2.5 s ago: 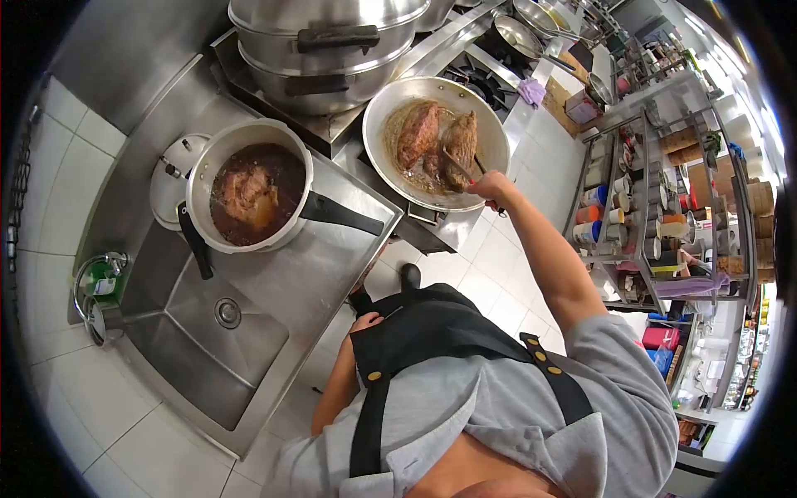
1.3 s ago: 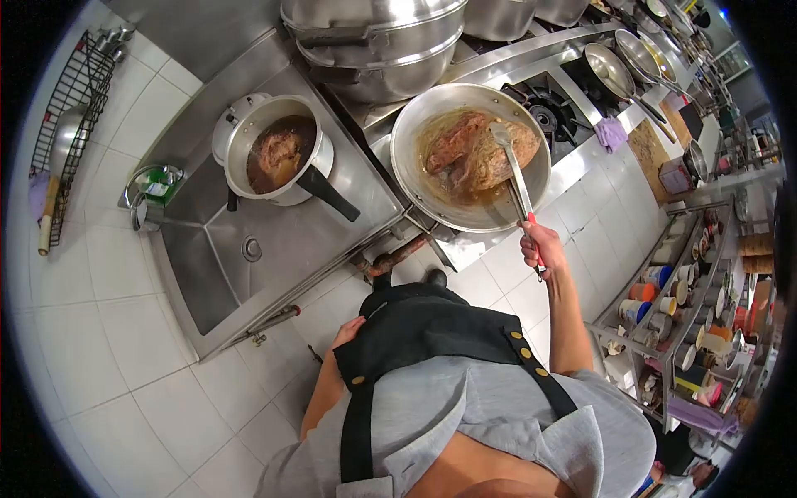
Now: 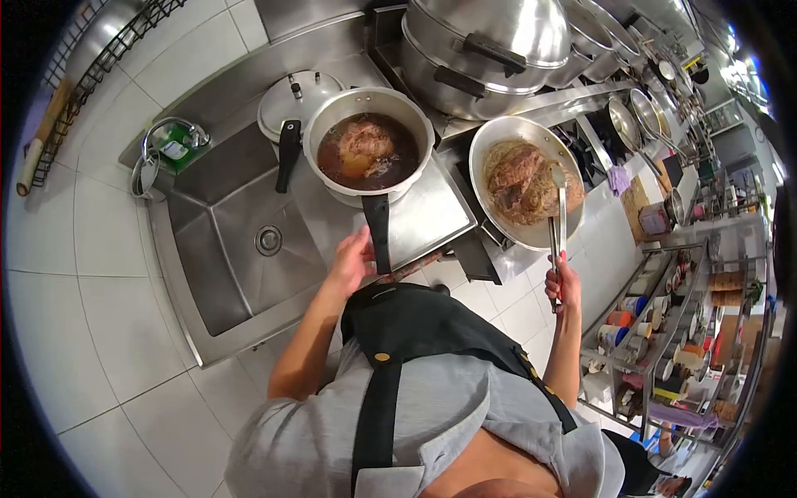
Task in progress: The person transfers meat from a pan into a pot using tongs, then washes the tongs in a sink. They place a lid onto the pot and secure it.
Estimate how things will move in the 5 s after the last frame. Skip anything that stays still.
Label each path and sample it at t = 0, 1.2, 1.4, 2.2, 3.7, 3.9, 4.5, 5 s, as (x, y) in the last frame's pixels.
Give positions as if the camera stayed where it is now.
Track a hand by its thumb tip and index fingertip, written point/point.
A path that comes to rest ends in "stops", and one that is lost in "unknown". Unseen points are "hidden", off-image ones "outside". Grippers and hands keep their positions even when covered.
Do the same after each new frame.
metal tongs with red grips: (558, 237) (377, 201) (376, 192) (418, 216) (376, 156) (376, 159) (408, 173) (452, 203)
golden-brown piece of meat: (553, 190) (376, 141) (386, 138) (395, 150) (353, 167) (354, 171) (369, 174) (369, 174)
left hand: (363, 223)/(377, 231) (300, 202)/(289, 182) (338, 150)/(333, 121) (341, 151)/(352, 130) (326, 265)/(324, 256) (328, 281)/(329, 273) (330, 303)/(348, 281) (370, 319)/(385, 301)
right hand: (559, 254)/(549, 256) (394, 202)/(363, 212) (396, 185)/(363, 196) (464, 231)/(418, 265) (420, 159)/(429, 140) (419, 159)/(425, 139) (439, 231)/(454, 198) (467, 252)/(487, 227)

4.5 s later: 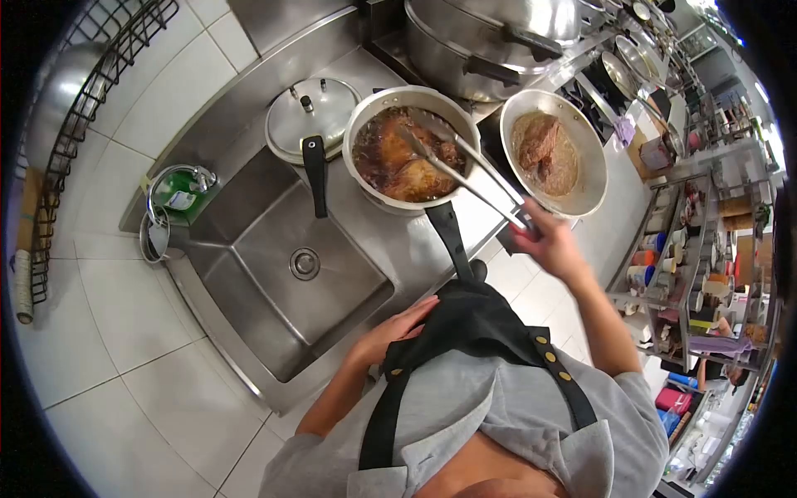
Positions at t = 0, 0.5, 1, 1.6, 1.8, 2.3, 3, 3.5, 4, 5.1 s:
metal tongs with red grips: (476, 178) (518, 199) (563, 185) (549, 168) (549, 172) (544, 170) (569, 173) (559, 194) (553, 177) (590, 167)
reddish-brown piece of meat: (538, 143) (538, 143) (538, 143) (538, 143) (545, 141) (546, 140) (555, 146) (549, 148) (545, 143) (565, 146)
left hand: (427, 325)/(436, 297) (465, 327)/(471, 305) (496, 311)/(507, 290) (456, 307)/(462, 289) (448, 309)/(453, 292) (436, 309)/(438, 293) (467, 318)/(467, 303) (456, 302)/(458, 288) (429, 302)/(432, 289) (497, 301)/(492, 297)
right hand: (520, 232)/(527, 197) (539, 243)/(549, 214) (559, 208)/(576, 205) (543, 183)/(546, 186) (542, 188)/(547, 192) (539, 175)/(547, 187) (568, 190)/(579, 202) (561, 220)/(574, 214) (545, 190)/(550, 186) (606, 187)/(609, 194)

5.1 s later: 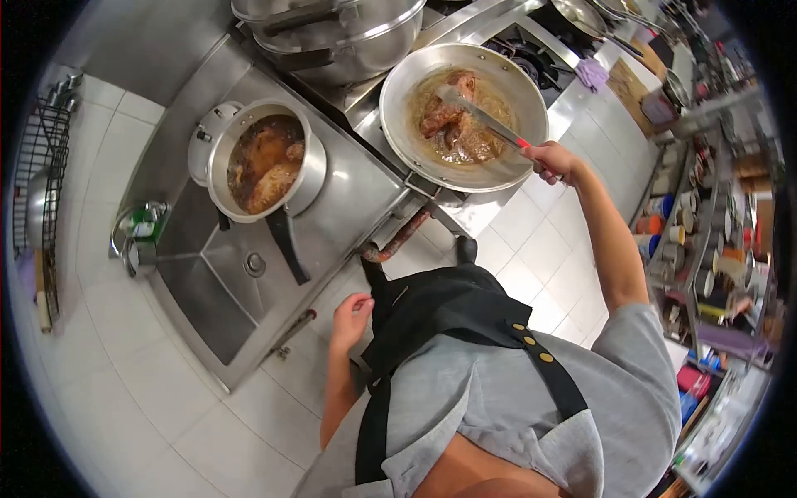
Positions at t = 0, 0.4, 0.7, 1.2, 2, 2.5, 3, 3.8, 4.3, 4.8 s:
metal tongs with red grips: (494, 126) (495, 111) (491, 110) (472, 108) (481, 105) (453, 139) (432, 134) (438, 138) (468, 131) (505, 127)
reddish-brown piece of meat: (447, 107) (459, 102) (460, 101) (444, 99) (440, 96) (429, 92) (420, 93) (425, 95) (446, 97) (471, 94)
left hand: (373, 300)/(372, 295) (416, 327)/(414, 328) (415, 313)/(415, 318) (391, 298)/(393, 301) (379, 305)/(382, 305) (374, 312)/(378, 314) (381, 309)/(385, 309) (382, 304)/(385, 306) (370, 297)/(377, 299) unknown
right hand: (522, 147)/(531, 157) (514, 126)/(526, 136) (509, 129)/(520, 140) (483, 126)/(502, 132) (505, 123)/(518, 131) (457, 168)/(484, 160) (429, 160)/(445, 157) (434, 161)/(452, 163) (478, 157)/(489, 162) (528, 156)/(528, 152)

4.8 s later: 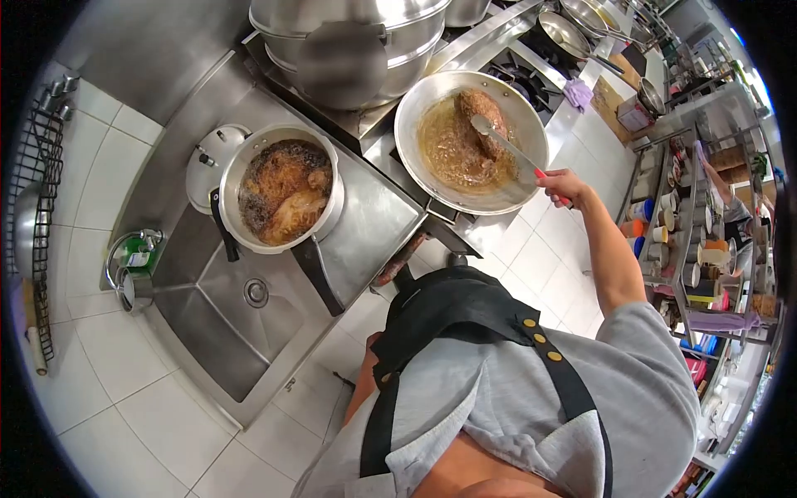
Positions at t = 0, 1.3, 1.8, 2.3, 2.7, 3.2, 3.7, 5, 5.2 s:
metal tongs with red grips: (516, 153) (505, 157) (517, 152) (538, 147) (517, 125) (508, 121) (575, 151) (559, 146) (544, 151)
reddish-brown piece of meat: (483, 122) (453, 136) (463, 141) stops
right hand: (539, 180)/(536, 175) (526, 169)/(527, 174) (547, 164)/(547, 164) (558, 163)/(564, 158) (539, 128)/(555, 123) (527, 124)/(534, 117) (597, 174)/(596, 169) (582, 167)/(574, 156) (561, 166)/(569, 166)

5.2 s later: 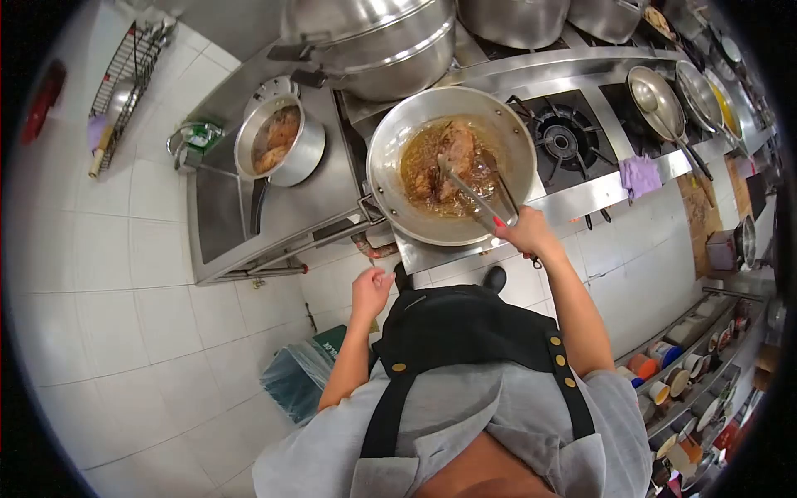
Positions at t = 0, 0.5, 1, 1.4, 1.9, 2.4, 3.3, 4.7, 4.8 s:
metal tongs with red grips: (488, 202) (430, 212) (421, 209) (433, 212) (455, 216) (432, 200) (411, 207) (425, 200) (437, 202)
reddish-brown piece of meat: (451, 161) (451, 161) (451, 161) (451, 161) (451, 161) (451, 161) (451, 161) (407, 144) (403, 144)
left hand: (393, 271)/(383, 269) (330, 311)/(331, 314) (384, 308)/(386, 309) (463, 267)/(472, 274) (466, 274)/(472, 281) (380, 292)/(383, 288) (348, 296)/(354, 300) (386, 232)/(387, 223) (378, 236)/(380, 229)
right hand: (499, 227)/(519, 234) (433, 236)/(452, 245) (420, 226)/(433, 229) (433, 229)/(455, 239) (456, 241)/(484, 248) (427, 218)/(450, 234) (410, 227)/(423, 234) (427, 213)/(439, 225) (439, 218)/(451, 232)

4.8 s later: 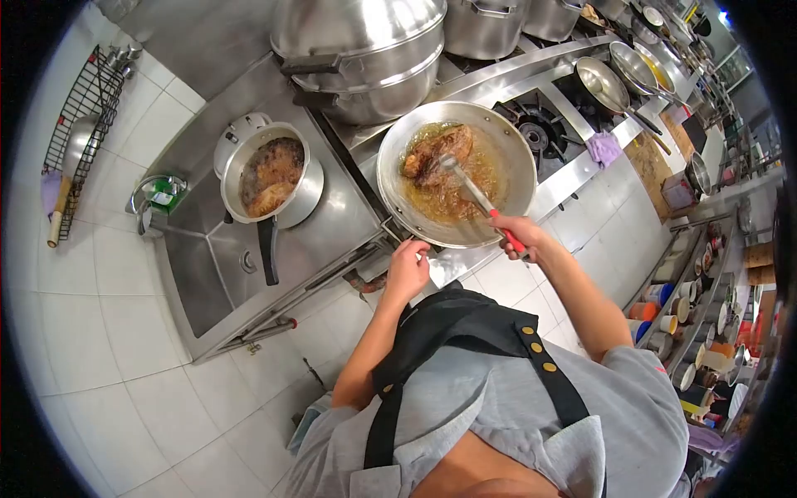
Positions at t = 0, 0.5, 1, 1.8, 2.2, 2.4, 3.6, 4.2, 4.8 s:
metal tongs with red grips: (482, 202) (467, 195) (476, 205) (501, 225) (517, 232) (515, 217) (450, 187) (449, 192) (458, 189)
reddish-brown piece of meat: (438, 153) (428, 162) (428, 173) (453, 181) (463, 187) (459, 187) (415, 175) (422, 174) (421, 172)
left hand: (426, 250)/(426, 243) (415, 304)/(418, 296) (388, 313)/(390, 307) (395, 322)/(397, 317) (395, 323)/(397, 318) (390, 323)/(392, 319) (385, 323)/(386, 319) (381, 327)/(382, 325) (382, 329)/(383, 329)
right hand: (488, 216)/(500, 226) (465, 199)/(479, 205) (485, 221)/(499, 228) (510, 239)/(527, 251) (527, 244)/(544, 258) (527, 235)/(545, 248) (458, 201)/(473, 205) (448, 203)/(462, 208) (461, 201)/(468, 207)

